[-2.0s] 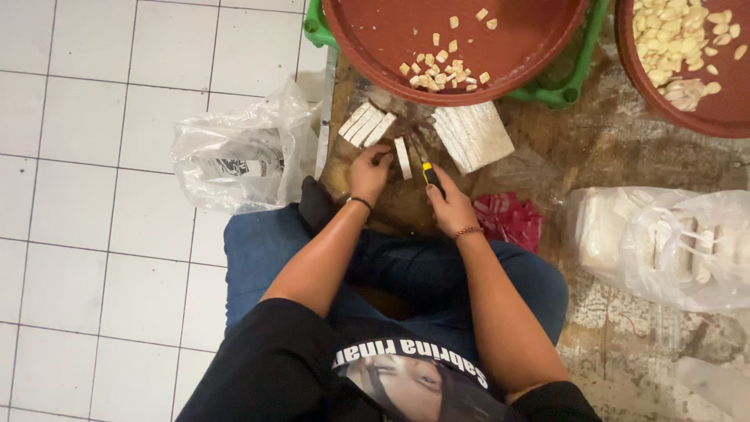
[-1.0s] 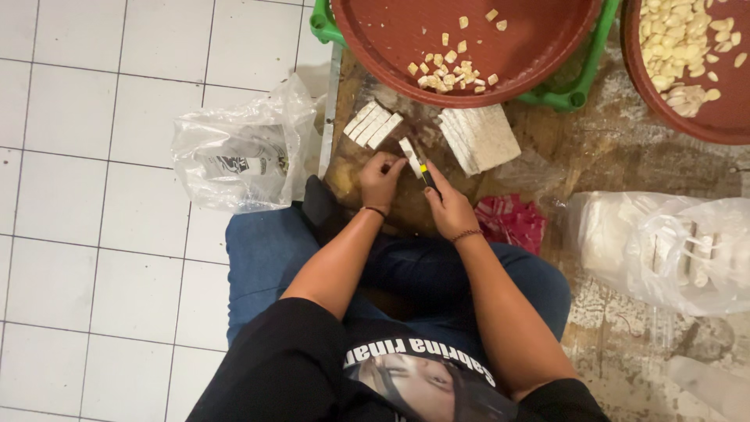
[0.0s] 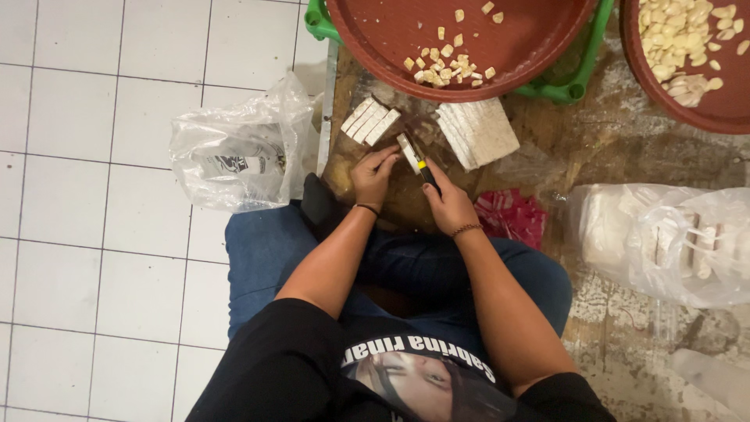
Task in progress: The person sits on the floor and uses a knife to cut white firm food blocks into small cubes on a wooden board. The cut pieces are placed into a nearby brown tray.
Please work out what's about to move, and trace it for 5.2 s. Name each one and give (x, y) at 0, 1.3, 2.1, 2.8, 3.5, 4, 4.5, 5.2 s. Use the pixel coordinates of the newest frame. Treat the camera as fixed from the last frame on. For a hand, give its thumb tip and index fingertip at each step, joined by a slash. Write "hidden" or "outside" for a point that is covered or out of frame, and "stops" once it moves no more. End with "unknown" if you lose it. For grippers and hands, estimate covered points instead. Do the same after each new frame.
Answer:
left hand: (393, 156)/(394, 147) (405, 140)/(401, 131) (405, 142)/(401, 135) (405, 142)/(401, 137) (405, 141)/(401, 135) (410, 149)/(400, 133) stops

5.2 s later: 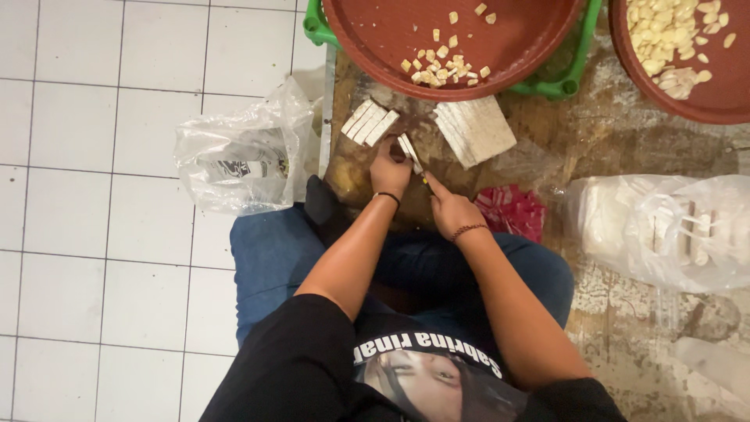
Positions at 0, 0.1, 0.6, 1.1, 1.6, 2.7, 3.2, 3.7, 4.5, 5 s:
knife with black and yellow handle: (424, 178) (425, 180) (433, 189) (429, 173) (427, 173) (421, 168) (428, 173) (457, 184) (461, 172) (416, 179)
white food strip: (409, 154) (409, 154) (411, 152) (413, 153) (413, 155) (411, 154) (412, 155) (405, 146) (390, 150) (398, 159)
left hand: (411, 155)/(395, 135) (410, 155)/(395, 134) (412, 152)/(396, 130) (417, 158)/(402, 128) (418, 160)/(404, 131) (417, 159)/(402, 132) (416, 158)/(402, 131) (415, 147)/(398, 127) (390, 157)/(388, 136) (403, 164)/(397, 153)
right hand: (432, 199)/(428, 173) (434, 200)/(429, 175) (444, 206)/(438, 183) (440, 196)/(435, 167) (435, 194)/(431, 165) (431, 188)/(424, 160) (439, 191)/(432, 167) (468, 206)/(463, 179) (470, 199)/(469, 168) (427, 203)/(418, 171)

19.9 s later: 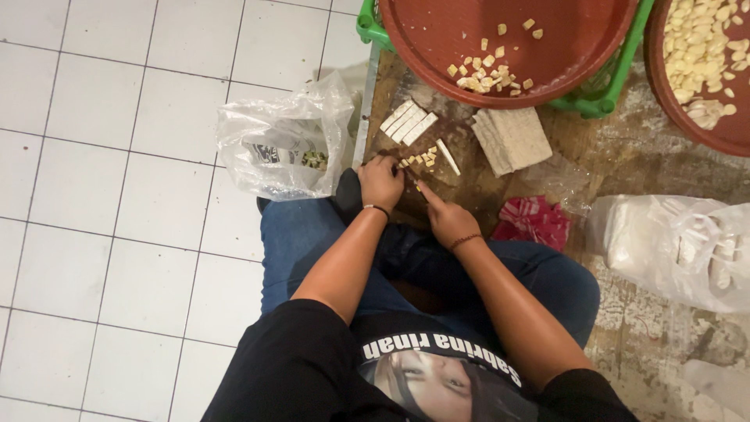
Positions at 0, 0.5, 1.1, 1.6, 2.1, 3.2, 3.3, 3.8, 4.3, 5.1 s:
knife with black and yellow handle: (418, 186) (435, 194) (459, 165) (447, 168) (441, 166) (445, 161) (446, 161) (454, 159) (449, 160) (442, 162)
bunch of small food cubes: (421, 158) (421, 158) (422, 157) (419, 158) (404, 154) (399, 164) (399, 164) (403, 159) (400, 158) (446, 43)
left hand: (402, 169)/(397, 165) (401, 169)/(396, 161) (425, 177)/(407, 141) (416, 164)/(411, 147) (405, 156)/(399, 149) (416, 124)/(410, 122) (398, 159)/(395, 148) (403, 162)/(406, 155) (400, 156)/(402, 150) (442, 49)/(441, 40)
right hand: (429, 209)/(419, 182) (449, 211)/(438, 183) (466, 190)/(466, 161) (450, 193)/(450, 166) (446, 190)/(446, 166) (447, 183)/(447, 163) (450, 185)/(448, 165) (457, 182)/(457, 163) (452, 184)/(452, 166) (445, 184)/(443, 165)

